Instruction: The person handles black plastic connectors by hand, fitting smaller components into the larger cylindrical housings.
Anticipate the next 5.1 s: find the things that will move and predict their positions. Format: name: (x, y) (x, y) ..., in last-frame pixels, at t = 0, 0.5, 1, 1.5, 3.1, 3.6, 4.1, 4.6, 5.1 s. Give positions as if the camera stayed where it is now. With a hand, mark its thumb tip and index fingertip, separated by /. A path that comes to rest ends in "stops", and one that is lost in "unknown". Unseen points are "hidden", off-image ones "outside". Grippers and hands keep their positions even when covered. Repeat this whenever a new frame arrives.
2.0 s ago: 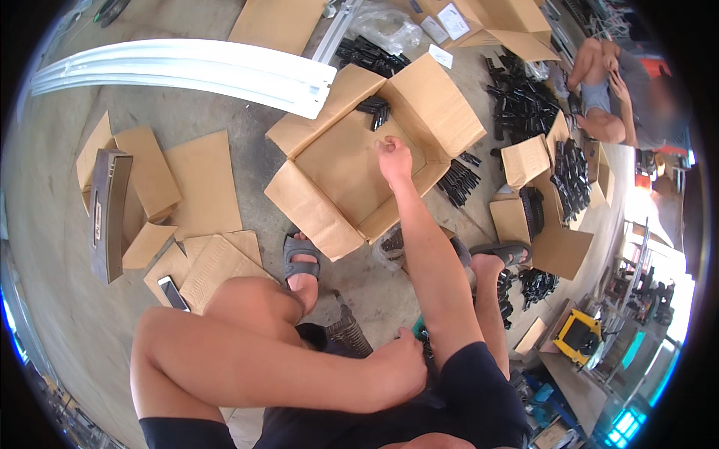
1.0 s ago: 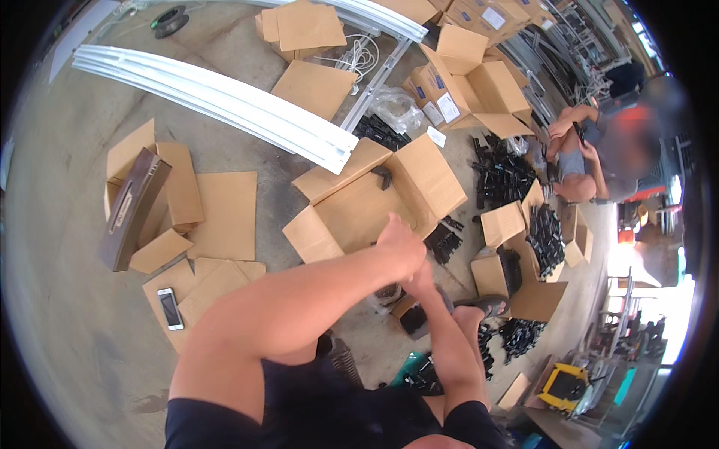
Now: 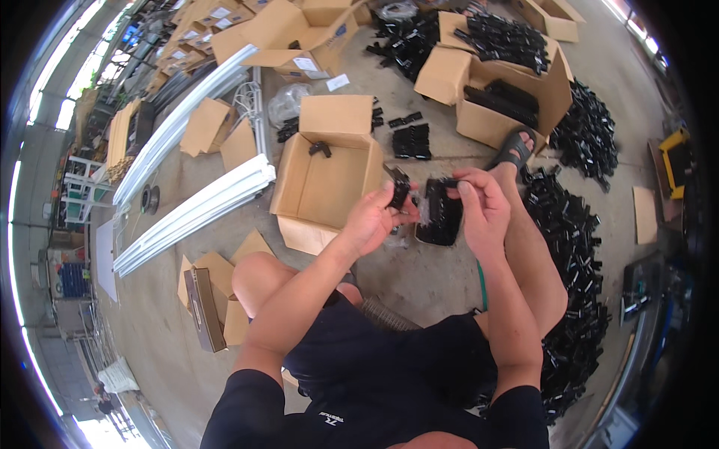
black multi-way pipe connector: (399, 187) (404, 188) (415, 186) (420, 194) (414, 195) (374, 170) (346, 181) (348, 179) (344, 149)
left hand: (390, 183)/(415, 189) (407, 195)/(415, 181) (414, 206)/(414, 181) (419, 216)/(420, 192) (417, 215)/(411, 195) (389, 187)/(370, 153) (365, 196)/(349, 162) (365, 196)/(345, 163) (354, 169)/(325, 136)
right hand: (463, 184)/(459, 179) (442, 202)/(442, 196) (436, 202)/(436, 184) (430, 203)/(427, 185) (431, 200)/(427, 189) (444, 215)/(446, 213) (447, 218)/(450, 216) (427, 206)/(429, 205) (439, 210)/(430, 204)

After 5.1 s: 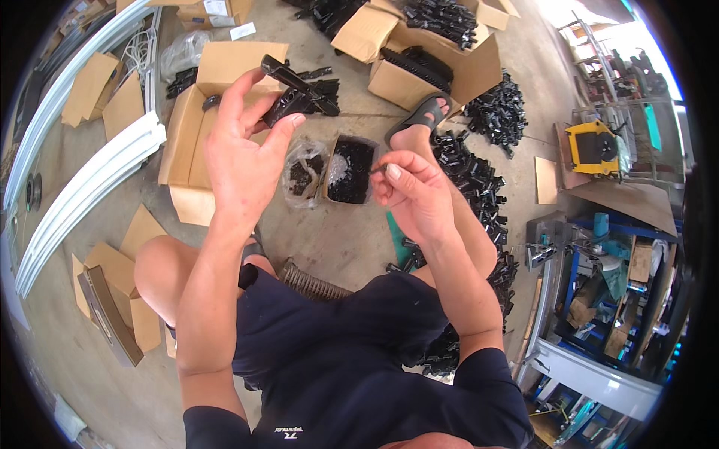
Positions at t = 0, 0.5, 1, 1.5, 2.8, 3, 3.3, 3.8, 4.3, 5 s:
black multi-way pipe connector: (292, 92) (292, 90) (204, 61) (192, 95) (325, 138) (318, 144) (327, 143) (318, 136) (336, 145) (349, 152)
small black bolt: (379, 169) (407, 199) hidden hidden hidden hidden hidden (357, 142) (377, 138) hidden
left hand: (296, 118)/(262, 76) (297, 118)/(256, 71) (218, 90)/(165, 61) (201, 114)/(148, 86) (323, 163)/(290, 99) (318, 167)/(289, 111) (326, 161)/(301, 109) (317, 152)/(294, 96) (331, 158)/(327, 105) (342, 169)/(349, 114)
right hand: (393, 168)/(383, 161) (425, 200)/(414, 190) (368, 156)/(355, 141) (348, 163)/(352, 160) (335, 187)/(335, 185) (335, 189)/(335, 187) (333, 171)/(336, 171) (360, 141)/(358, 138) (386, 146)/(378, 134) (373, 156)/(363, 148)

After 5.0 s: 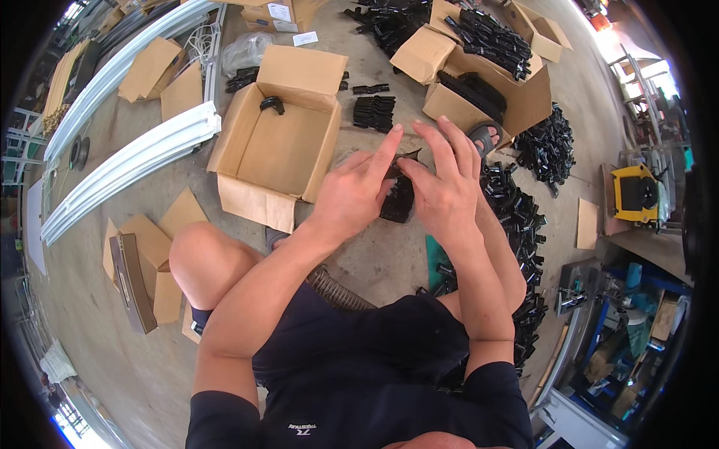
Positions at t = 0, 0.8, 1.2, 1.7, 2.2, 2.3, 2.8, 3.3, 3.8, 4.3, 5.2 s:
black multi-way pipe connector: (395, 166) (370, 145) (324, 104) (294, 111) (334, 134) (346, 143) (374, 151) (379, 151) (379, 152) (384, 152) (388, 153)
small black nut: hidden hidden hidden hidden (362, 172) (383, 165) hidden hidden hidden hidden hidden
left hand: (387, 182)/(399, 129) (378, 160)/(370, 128) (320, 116)/(314, 100) (284, 124)/(285, 114) (324, 146)/(325, 135) (335, 153)/(335, 142) (363, 162)/(361, 147) (367, 164)/(365, 147) (370, 167)/(368, 151) (373, 167)/(371, 152) (377, 168)/(374, 153)
right hand: (418, 174)/(409, 165) (443, 152)/(446, 139) (348, 191)/(349, 188) (343, 191)/(346, 190) (368, 186)/(369, 178) (383, 177)/(383, 169) (391, 163)/(388, 156) (391, 161)/(388, 155) (390, 164)/(388, 160) (394, 165)/(392, 160) (402, 164)/(399, 162)

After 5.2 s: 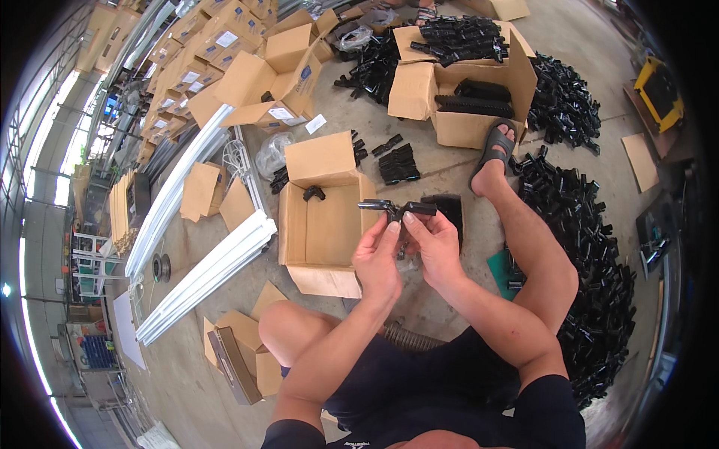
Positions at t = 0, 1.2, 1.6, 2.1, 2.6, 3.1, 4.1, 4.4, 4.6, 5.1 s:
black multi-way pipe connector: (395, 210) (398, 209) (397, 209) (397, 211) (416, 239) (405, 228) (386, 242) (381, 243) (378, 239) (385, 240)
left hand: (391, 227)/(388, 214) (393, 226)/(388, 211) (394, 226)/(388, 211) (391, 225)/(386, 212) (390, 237)/(409, 231) (418, 246)/(416, 231) (397, 253)/(379, 226) (390, 250)/(374, 227) (386, 247)/(366, 221) (382, 246)/(381, 229)
right hand: (409, 215)/(407, 214) (409, 216)/(409, 214) (410, 217)/(409, 214) (411, 216)/(408, 214) (447, 229)/(419, 208) (413, 227)/(424, 209) (399, 240)/(401, 224) (391, 239)/(393, 223) (387, 236)/(391, 221) (418, 179)/(420, 174)

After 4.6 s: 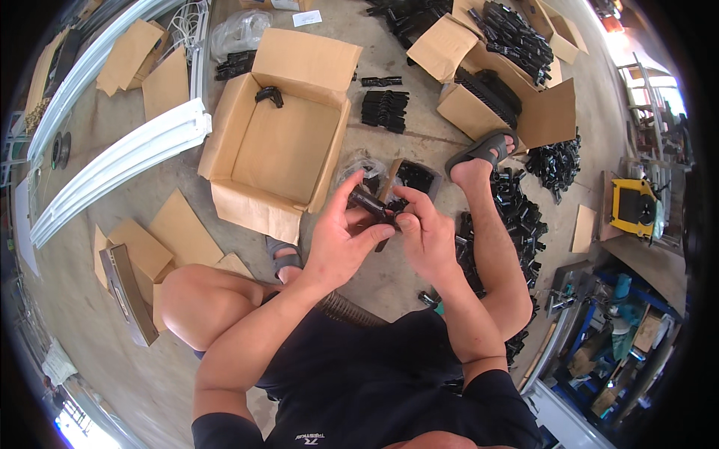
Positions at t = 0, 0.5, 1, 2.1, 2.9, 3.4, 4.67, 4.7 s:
black multi-way pipe connector: (376, 210) (378, 210) (376, 210) (384, 216) (416, 311) (417, 311) (436, 263) (435, 263)
black connector half shell: (385, 126) (385, 126) (387, 126) (425, 256) (442, 331) (442, 331) (466, 292) (465, 292)
left hand: (388, 227)/(362, 177) (375, 218)/(372, 192) (376, 219)/(371, 193) (380, 216)/(391, 193) (411, 311)/(425, 294) (411, 314)/(423, 298) (429, 275)/(438, 244) (429, 274)/(437, 243)
right hand: (394, 213)/(397, 193) (400, 134)/(405, 130) (405, 133)/(405, 126) (419, 253)/(417, 239) (438, 290)/(434, 286) (434, 292)/(432, 283) (428, 286)/(450, 253) (427, 285)/(450, 252)

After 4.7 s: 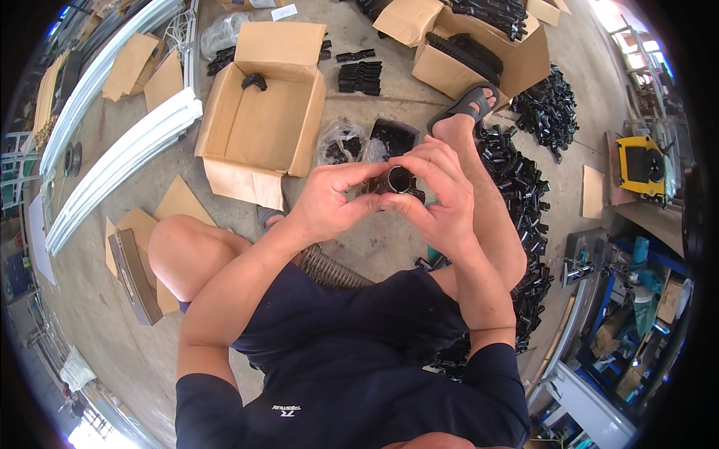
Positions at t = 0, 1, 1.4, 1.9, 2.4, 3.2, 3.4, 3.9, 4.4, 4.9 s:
black multi-way pipe connector: (389, 183) (390, 177) (381, 181) (359, 166) (362, 168) (359, 167) (358, 164) (355, 159) (354, 162) hidden
black connector half shell: (399, 183) (400, 174) (384, 165) (364, 144) (365, 167) (360, 162) (359, 160) (356, 157) hidden hidden
left hand: (387, 199)/(391, 165) (389, 198)/(394, 165) (382, 182)/(391, 165) (363, 153)/(373, 153) (357, 185)/(352, 163) (353, 180)/(351, 160) stops
right hand: (381, 205)/(398, 165) (390, 189)/(399, 159) (398, 163)/(395, 141) (383, 174)/(380, 173) (394, 146)/(392, 140) (366, 177)/(356, 161) (366, 179)/(352, 162) (366, 168)/(362, 152) (360, 172)/(355, 159) (366, 177)/(358, 162)

